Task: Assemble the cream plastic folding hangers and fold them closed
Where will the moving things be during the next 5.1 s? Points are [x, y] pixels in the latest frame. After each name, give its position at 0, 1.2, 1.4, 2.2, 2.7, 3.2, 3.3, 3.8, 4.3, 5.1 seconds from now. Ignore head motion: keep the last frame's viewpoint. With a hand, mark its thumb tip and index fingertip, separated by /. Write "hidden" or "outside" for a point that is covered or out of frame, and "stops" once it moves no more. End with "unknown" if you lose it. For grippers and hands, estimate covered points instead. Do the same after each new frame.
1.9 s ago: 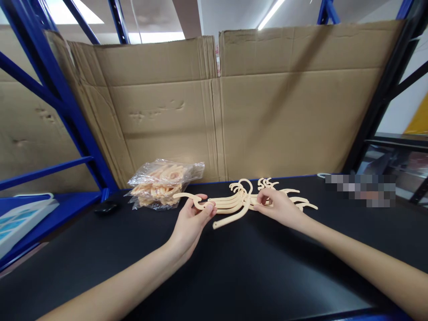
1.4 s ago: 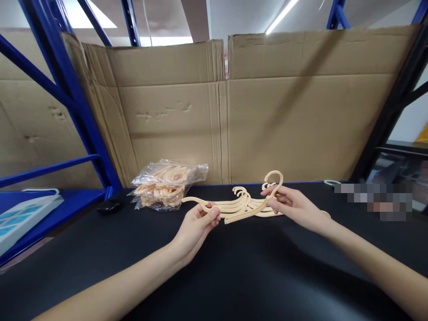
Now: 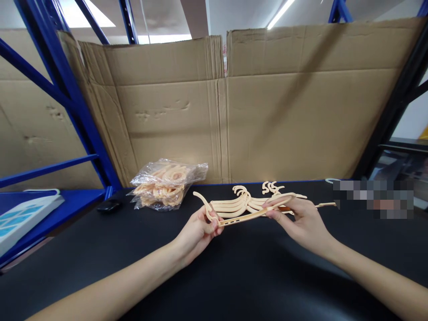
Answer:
cream plastic hanger: [269, 210] [270, 206] [270, 205] [259, 214] [256, 227] [254, 224] [252, 222] [257, 229] [254, 220] [252, 214]
cream hanger end piece: [208, 208] [200, 209] [198, 212] [196, 246] [196, 239] [191, 249] [189, 245] [193, 236] [193, 232] [202, 226]
left hand: [225, 224]/[212, 218] [222, 220]/[214, 220] [223, 220]/[215, 220] [244, 276]/[262, 261] [246, 271]/[254, 242] [240, 258]/[255, 243] [236, 248]/[250, 240] [233, 242]/[248, 245] [232, 239]/[248, 233] [231, 205]/[236, 194]
right hand: [268, 210]/[264, 211] [267, 208]/[268, 217] [266, 205]/[267, 212] [257, 214]/[259, 206] [263, 209]/[260, 209] [258, 201]/[251, 193] [263, 195]/[253, 188] [277, 191]/[259, 188] [276, 189]/[266, 186] [280, 204]/[275, 197]

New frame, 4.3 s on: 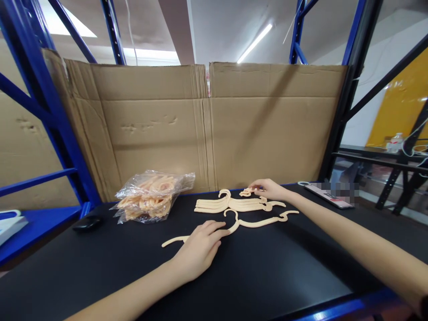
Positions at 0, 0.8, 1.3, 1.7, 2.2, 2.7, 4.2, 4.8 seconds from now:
cream hanger end piece: [183, 239] [191, 232] [191, 232] [188, 231] stops
cream hanger end piece: hidden hidden hidden hidden hidden [259, 190] [208, 221] [182, 215]
left hand: [219, 241]/[233, 234] [218, 211]/[222, 201] [212, 211]/[215, 203] [188, 232]/[189, 234] [186, 228]/[188, 231] [229, 254]/[236, 255] [219, 222]/[217, 229] [202, 213]/[196, 216]
right hand: [256, 194]/[249, 192] [260, 207]/[257, 201] [268, 207]/[263, 200] [286, 220]/[286, 219] [285, 213]/[287, 215] [262, 187]/[258, 189] [222, 234]/[224, 234] [243, 203]/[246, 205]

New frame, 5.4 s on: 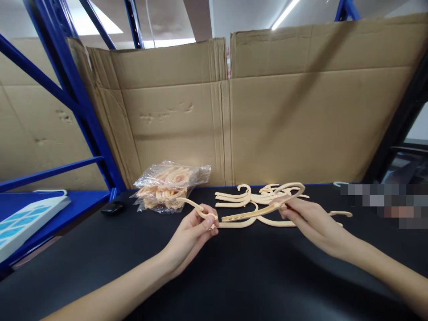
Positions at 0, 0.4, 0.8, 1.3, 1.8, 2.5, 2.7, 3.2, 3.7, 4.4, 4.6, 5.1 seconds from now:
cream plastic hanger: [278, 204] [286, 209] [281, 220] [284, 231] [285, 219] [283, 226] [283, 228] [280, 212] [273, 203] [261, 220] stops
cream hanger end piece: [203, 222] [203, 222] [203, 222] [203, 222] [203, 222] [203, 222] [203, 222] [203, 222] [203, 222] [203, 222] [203, 222] [201, 213]
cream hanger end piece: [200, 210] [204, 213] [205, 219] [200, 216] [205, 213] [204, 217] [201, 215] [195, 228] [208, 234] [203, 229] stops
left hand: [216, 216]/[212, 217] [221, 226]/[215, 227] [222, 235]/[214, 233] [219, 234]/[207, 228] [219, 229]/[213, 228] [224, 240]/[211, 235] [222, 239]/[209, 234] [224, 232]/[209, 233] [257, 311]/[261, 305] [234, 260]/[238, 233] [227, 248]/[234, 226] [220, 229]/[227, 226]
right hand: [283, 208]/[280, 217] [288, 214]/[280, 221] [287, 222]/[276, 224] [286, 228]/[271, 229] [291, 220]/[277, 220] [289, 228]/[274, 230] [288, 229]/[276, 232] [287, 220]/[285, 226] [278, 211]/[272, 208] [267, 225]/[262, 220] [278, 231]/[272, 212] [283, 230]/[285, 224]

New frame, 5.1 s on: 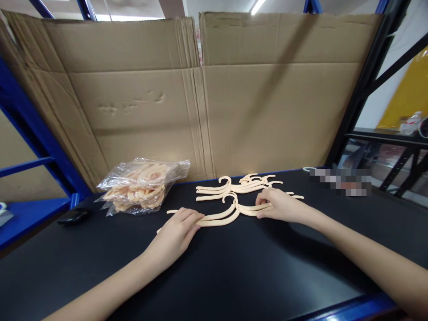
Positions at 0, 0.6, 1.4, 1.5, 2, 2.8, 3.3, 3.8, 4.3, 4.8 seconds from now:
cream hanger end piece: [177, 211] [183, 218] [172, 226] stops
cream hanger end piece: hidden hidden hidden hidden hidden hidden [240, 179] [230, 181] [188, 218] [166, 204]
left hand: [199, 224]/[206, 220] [185, 229]/[193, 210] [181, 222]/[192, 217] [194, 233]/[207, 230] [213, 258]/[228, 258] [211, 260]/[226, 259] [211, 261]/[226, 260] [217, 252]/[225, 233] [203, 219]/[201, 228] [188, 210]/[181, 212]
right hand: [259, 217]/[260, 211] [280, 213]/[265, 200] [278, 193]/[273, 192] [272, 185]/[269, 186] [245, 180]/[241, 179] [252, 168]/[249, 170] [234, 181]/[237, 181] [232, 175]/[231, 175] [230, 198]/[227, 200] [242, 187]/[244, 189]

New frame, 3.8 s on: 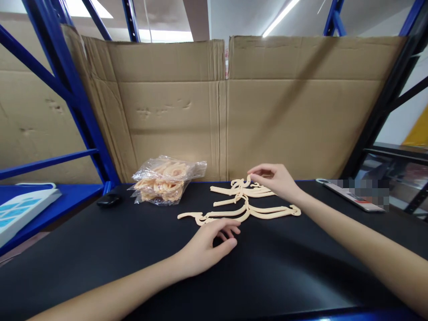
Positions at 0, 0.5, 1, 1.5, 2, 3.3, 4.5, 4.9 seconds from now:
cream plastic hanger: [241, 193] [241, 194] [242, 184] [266, 179] [269, 191] [271, 203] [268, 209] [271, 197]
cream hanger end piece: [247, 181] [211, 208] [194, 194] [199, 191] [201, 195] [206, 203] [201, 205] [196, 214]
left hand: [235, 240]/[242, 225] [224, 210]/[221, 218] [214, 201]/[206, 202] [214, 201]/[212, 205] [217, 201]/[213, 205] [218, 211]/[214, 214] [221, 216]/[209, 218] [221, 213]/[209, 214]
right hand: [250, 176]/[248, 176] [246, 197]/[243, 198] [255, 189]/[257, 192] [272, 190]/[265, 184] [269, 198]/[272, 204] [275, 203]/[271, 204] [271, 209]/[268, 212] [271, 205]/[269, 204]

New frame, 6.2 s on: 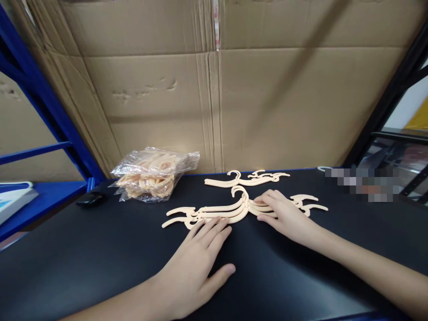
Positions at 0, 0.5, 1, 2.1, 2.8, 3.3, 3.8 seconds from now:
cream hanger end piece: hidden hidden [264, 172] [259, 173] [264, 170] [232, 216] [228, 223]
left hand: [231, 268]/[238, 231] [232, 267]/[238, 228] [231, 268]/[244, 241] [230, 275]/[243, 253] [231, 274]/[246, 254] [235, 228]/[238, 221] [240, 243]/[235, 235]
right hand: [260, 214]/[254, 204] [254, 218]/[253, 197] [271, 174]/[265, 176] [259, 175]/[260, 173] [272, 166]/[270, 168] [243, 191]/[242, 197] [234, 205]/[235, 212]

